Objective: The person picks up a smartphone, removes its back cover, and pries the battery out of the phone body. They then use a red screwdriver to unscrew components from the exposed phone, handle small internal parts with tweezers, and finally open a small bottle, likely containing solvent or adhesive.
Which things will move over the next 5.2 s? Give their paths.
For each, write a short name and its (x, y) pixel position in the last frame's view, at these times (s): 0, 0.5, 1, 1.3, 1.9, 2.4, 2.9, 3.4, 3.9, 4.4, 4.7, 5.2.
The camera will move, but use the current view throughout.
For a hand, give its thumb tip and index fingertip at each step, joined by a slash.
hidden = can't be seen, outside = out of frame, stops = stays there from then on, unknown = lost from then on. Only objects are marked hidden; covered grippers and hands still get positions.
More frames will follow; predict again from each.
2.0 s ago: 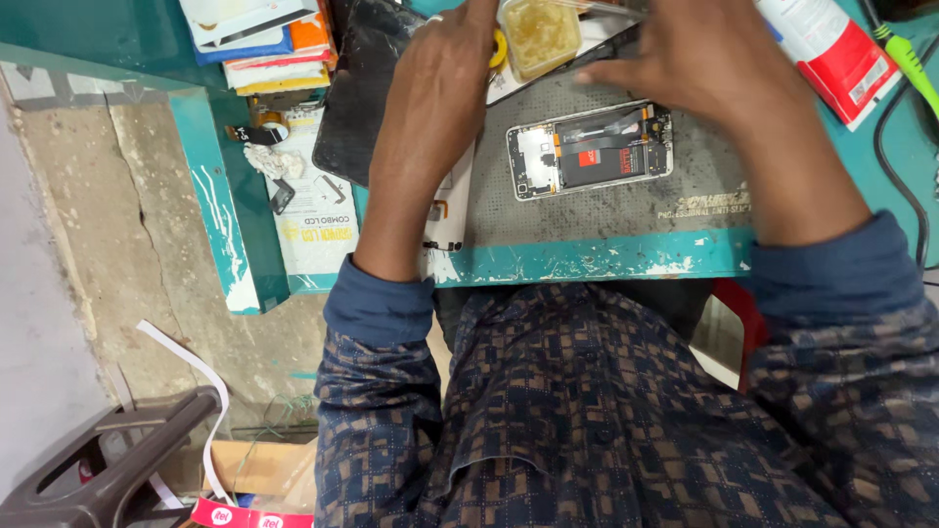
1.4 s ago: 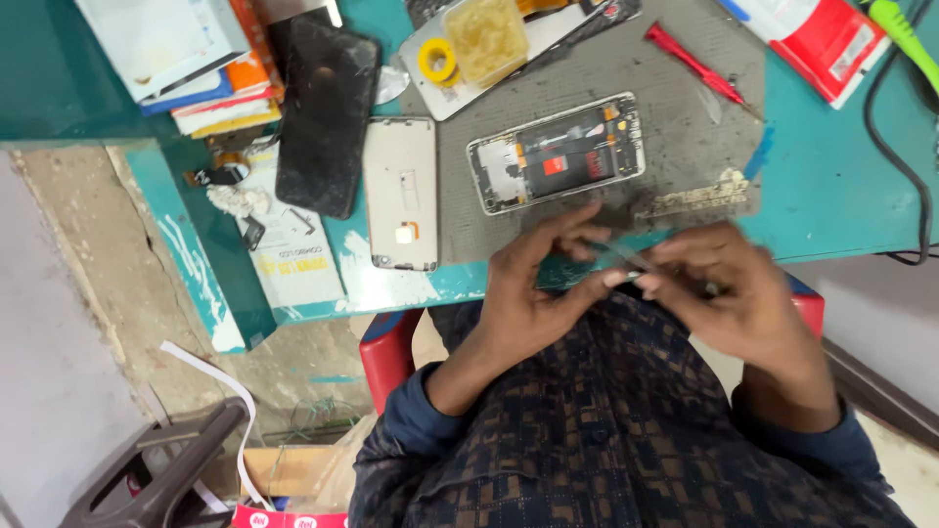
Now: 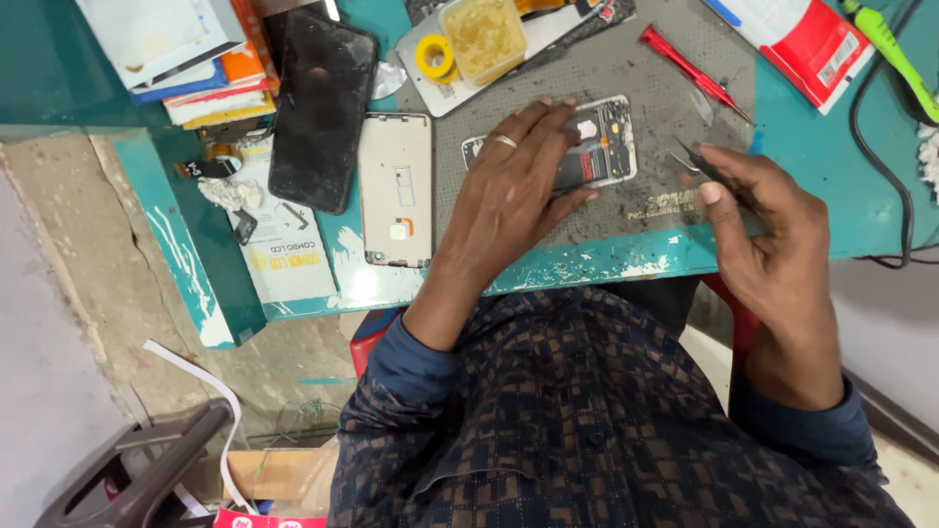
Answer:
opened white smartphone body: (555, 153) (546, 188) stops
metal tweezers: (719, 177) (725, 172) (730, 158) (728, 148) (728, 126) (708, 118) (702, 131) (723, 141) (706, 134) (703, 139) (703, 140) (709, 129)
left hand: (593, 195)/(571, 132) (584, 229)/(569, 179) (587, 226)/(572, 178) unknown
right hand: (705, 185)/(705, 152) (693, 194)/(676, 163) (695, 184)/(663, 146) (699, 182)/(656, 139) (714, 168)/(667, 128) (673, 142)/(657, 113) (674, 154)/(659, 128) (688, 174)/(658, 143) (663, 163)/(660, 139) (662, 161)/(664, 140) (660, 164)/(657, 144) (673, 154)/(662, 133)

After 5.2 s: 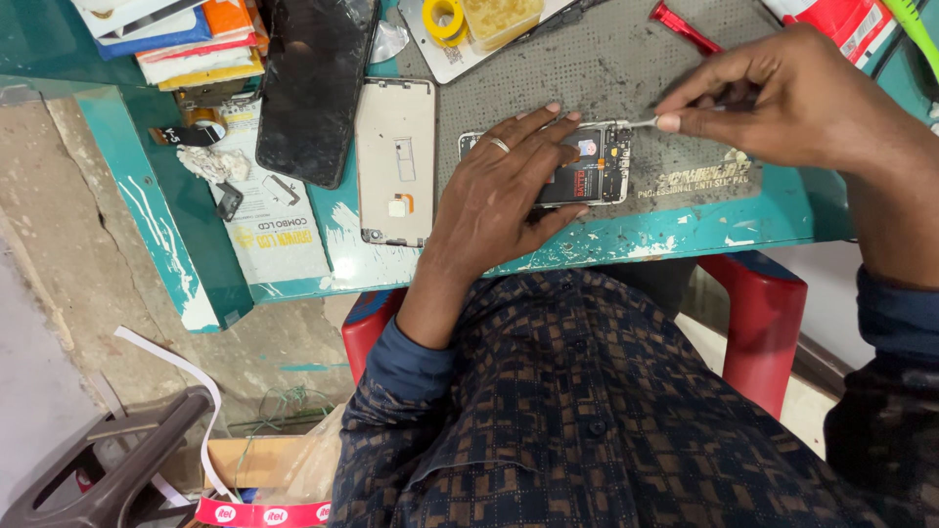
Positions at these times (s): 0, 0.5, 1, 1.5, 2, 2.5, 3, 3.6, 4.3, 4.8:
opened white smartphone body: (549, 166) (546, 165) (546, 164) (545, 166) (540, 126) stops
metal tweezers: (716, 107) (717, 95) (659, 195) (653, 194) (741, 164) (696, 188) (721, 141) (695, 113) stops
small black circuit board: (618, 161) (618, 161) (615, 161) (611, 154) (674, 145) (621, 197) (611, 212) (605, 257) (646, 203) (629, 228)
left hand: (587, 205)/(571, 157) (589, 214)/(577, 160) (586, 213)/(572, 161) (584, 212)/(574, 158) (593, 169)/(586, 111) (642, 260)/(619, 144) (620, 291)/(564, 157) (608, 332)/(547, 207) (591, 234)/(579, 211) (572, 255)/(583, 230)
right hand: (677, 134)/(666, 112) (678, 103)/(693, 88) (621, 200)/(628, 159) (610, 190)/(625, 172) (676, 165)/(703, 144) (634, 212)/(658, 178) (683, 142)/(699, 118) (613, 244)/(637, 236) (687, 200)/(647, 187) (662, 206)/(669, 190)

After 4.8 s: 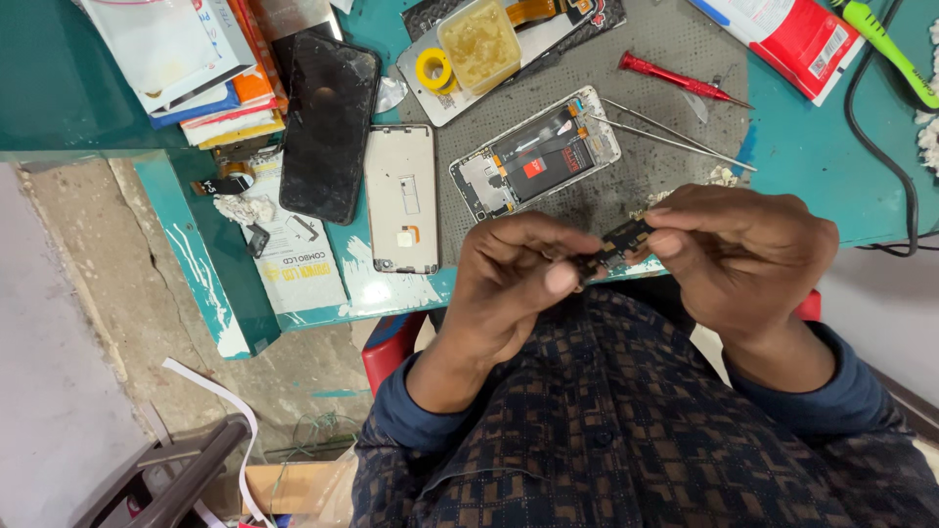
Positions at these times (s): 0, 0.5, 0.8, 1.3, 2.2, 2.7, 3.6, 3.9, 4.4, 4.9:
opened white smartphone body: (534, 155) (534, 155) (534, 155) (532, 153) (584, 107) stops
metal tweezers: (675, 138) (675, 138) (675, 138) (675, 138) (700, 90) (714, 127) (717, 88) stops
small black circuit board: (612, 248) (601, 242) (595, 238) (489, 235) (515, 226) (526, 215) (548, 193) (537, 215) (555, 229) (529, 224)
small dark bottle: hidden hidden hidden hidden hidden hidden hidden (872, 48) (697, 180) (639, 215)
red screwdriver: (684, 82) (684, 82) (684, 82) (684, 82) (699, 67) (722, 45) stops
left hand: (568, 275)/(579, 250) (542, 245)/(575, 230) (531, 238)/(565, 228) (493, 238)/(490, 228) (516, 224)/(504, 189) (526, 215)/(511, 176) (538, 201)/(540, 189) (531, 215)/(533, 207) (552, 228)/(559, 217) (588, 221)/(549, 170)
right hand: (653, 225)/(660, 209) (642, 240)/(657, 221) (632, 247)/(653, 222) (555, 224)/(554, 192) (701, 119)/(702, 109) (731, 177)/(721, 159) unknown

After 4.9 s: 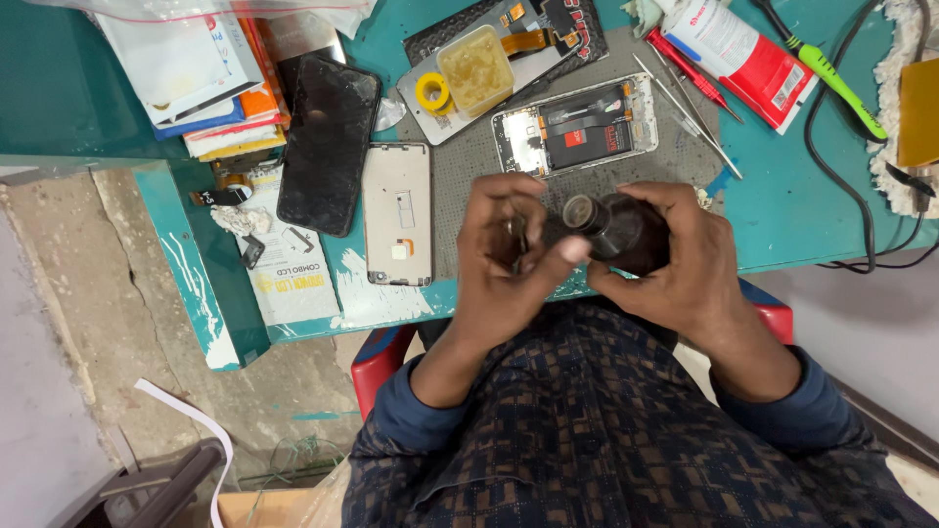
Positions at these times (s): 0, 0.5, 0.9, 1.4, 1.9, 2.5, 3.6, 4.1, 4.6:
small black circuit board: (519, 239) (522, 238) (522, 239) (544, 212) hidden hidden hidden hidden hidden
small dark bottle: (622, 233) (624, 229) (624, 224) (652, 215) (627, 268) (613, 274) (617, 239) (621, 236) (620, 245)
left hand: (575, 237)/(539, 189) (566, 216)/(557, 220) (574, 217)/(566, 216) (551, 217)/(549, 176) (576, 260)/(581, 226) (578, 270)/(584, 244) (549, 239)/(546, 220) (552, 238)/(552, 218) (553, 243)/(556, 229)
right hand: (589, 258)/(632, 190) (592, 247)/(634, 188) (590, 239)/(644, 189) (610, 252)/(654, 176) (618, 317)/(607, 243) (603, 322)/(598, 249) (577, 261)/(631, 197) (579, 270)/(636, 199) (577, 277)/(626, 196)

